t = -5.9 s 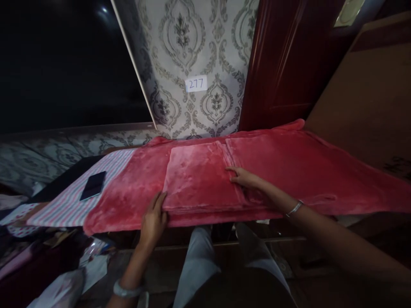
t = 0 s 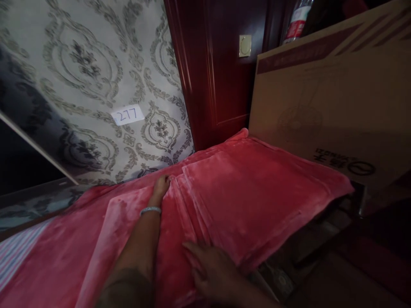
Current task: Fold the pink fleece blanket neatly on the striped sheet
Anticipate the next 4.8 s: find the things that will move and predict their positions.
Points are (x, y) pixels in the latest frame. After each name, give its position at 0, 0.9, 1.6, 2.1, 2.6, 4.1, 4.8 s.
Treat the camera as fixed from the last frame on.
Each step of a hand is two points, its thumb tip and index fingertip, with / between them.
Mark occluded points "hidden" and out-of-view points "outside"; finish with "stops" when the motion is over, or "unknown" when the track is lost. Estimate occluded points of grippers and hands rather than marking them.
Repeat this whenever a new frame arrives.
folded pink fleece blanket: (187, 218) (198, 215) (194, 218) (189, 211) (186, 206) (190, 204) (192, 205)
left hand: (170, 179)/(172, 179) (189, 173)/(189, 176) (187, 175)/(181, 164) (205, 187)/(211, 179) (213, 241)/(218, 233) (217, 261)/(222, 266) (216, 269)/(225, 269)
right hand: (196, 277)/(181, 247) (221, 252)/(212, 248) (219, 259)/(206, 250) (218, 251)/(210, 237) (256, 230)/(248, 214) (295, 211)/(282, 198) (299, 212)/(287, 197)

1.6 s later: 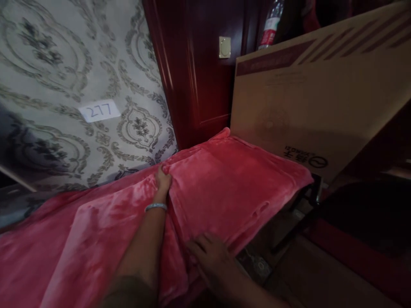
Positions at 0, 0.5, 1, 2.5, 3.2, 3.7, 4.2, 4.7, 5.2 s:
folded pink fleece blanket: (177, 218) (170, 212) (166, 206) (172, 204) (174, 205) (175, 212) stops
left hand: (168, 174)/(162, 163) (185, 186)/(191, 178) (192, 239)/(197, 230) (195, 258)/(200, 262) (193, 266)/(202, 264) (182, 268)/(188, 251) (167, 265)/(168, 236) stops
right hand: (197, 256)/(184, 249) (196, 248)/(189, 236) (231, 224)/(223, 209) (266, 203)/(256, 192) (269, 203)/(260, 190) (201, 248)/(188, 228) (187, 247)/(177, 225) (185, 255)/(176, 235) (186, 254)/(176, 235)

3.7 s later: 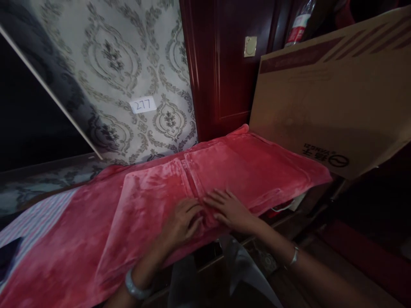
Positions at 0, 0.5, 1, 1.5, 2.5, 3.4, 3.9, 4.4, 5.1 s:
left hand: (199, 217)/(204, 209) (187, 219)/(188, 201) (188, 221)/(190, 201) (188, 220)/(189, 201) (188, 220)/(190, 201) (127, 200)/(126, 204) (136, 186)/(135, 192) (126, 185)/(127, 192) (128, 218)/(113, 206)
right hand: (213, 211)/(204, 196) (203, 208)/(196, 193) (201, 215)/(194, 202) (201, 214)/(195, 201) (201, 214)/(195, 202) (193, 208)/(195, 206) (192, 212)/(190, 208) (192, 210)/(189, 198) (191, 225)/(180, 211)

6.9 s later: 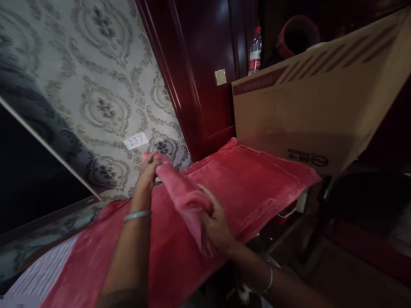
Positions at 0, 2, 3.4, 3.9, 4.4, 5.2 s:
folded pink fleece blanket: (202, 197) (225, 190) (179, 233) (175, 239) stops
right hand: (197, 208)/(198, 186) (258, 194)/(256, 184) (245, 239)/(230, 227) (197, 229)/(191, 211) (201, 234)/(197, 218) (206, 220)/(202, 204)

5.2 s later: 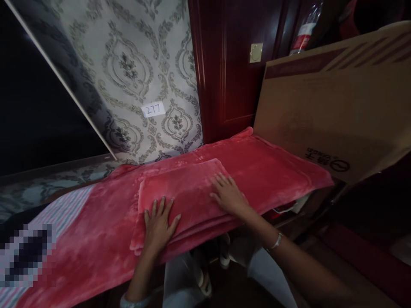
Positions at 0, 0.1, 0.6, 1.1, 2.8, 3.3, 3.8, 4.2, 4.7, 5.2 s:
left hand: (177, 214)/(172, 200) (179, 209)/(174, 196) (184, 202)/(177, 189) (186, 204)/(179, 190) unknown
right hand: (211, 193)/(209, 180) (197, 193)/(194, 178) (200, 172)/(201, 165) (217, 168)/(220, 163) (206, 166)/(209, 161) (216, 165)/(216, 162) (243, 191)/(236, 190) (243, 202)/(241, 198) (246, 204)/(246, 207) (247, 201)/(247, 204)

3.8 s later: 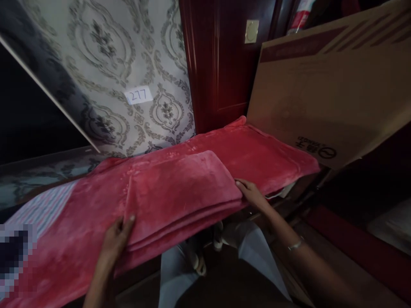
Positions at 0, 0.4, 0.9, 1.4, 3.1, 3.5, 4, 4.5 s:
left hand: (134, 214)/(131, 222) (138, 227)/(134, 233) (122, 233)/(123, 235) (131, 237)/(129, 232) (130, 237)/(128, 249) (118, 238)/(113, 244) (161, 214)/(151, 200) (162, 214)/(151, 200)
right hand: (236, 181)/(229, 180) (236, 191)/(234, 188) (238, 193)/(239, 196) (240, 191)/(240, 193) (236, 193)/(240, 200) (242, 193)/(242, 192) (214, 201)/(215, 182) (201, 213)/(192, 202)

